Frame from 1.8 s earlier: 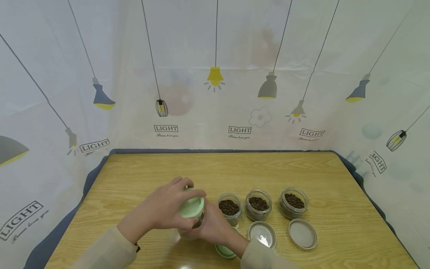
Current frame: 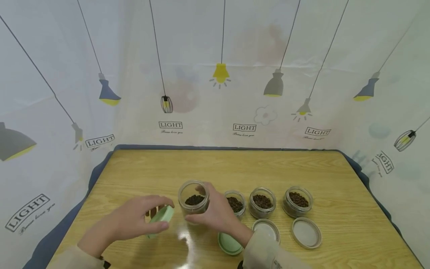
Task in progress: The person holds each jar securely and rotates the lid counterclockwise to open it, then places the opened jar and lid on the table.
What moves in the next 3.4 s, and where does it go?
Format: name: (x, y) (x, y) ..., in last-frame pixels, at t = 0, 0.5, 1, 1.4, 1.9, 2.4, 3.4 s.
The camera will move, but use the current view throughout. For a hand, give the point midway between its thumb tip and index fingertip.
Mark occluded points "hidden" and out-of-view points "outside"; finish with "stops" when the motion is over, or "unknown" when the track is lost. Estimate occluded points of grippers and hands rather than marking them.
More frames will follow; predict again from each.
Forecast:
light green jar lid: (161, 220) (171, 236) (184, 241) (191, 242) stops
clear jar of coffee beans: (194, 200) (197, 194) (198, 191) (199, 190) (197, 192) (191, 196) (188, 202)
left hand: (175, 211) (180, 230) (191, 232) (194, 235) (196, 237) (176, 225) (171, 218)
right hand: (193, 198) (195, 191) (196, 188) (197, 188) (196, 188) (191, 192) (189, 199)

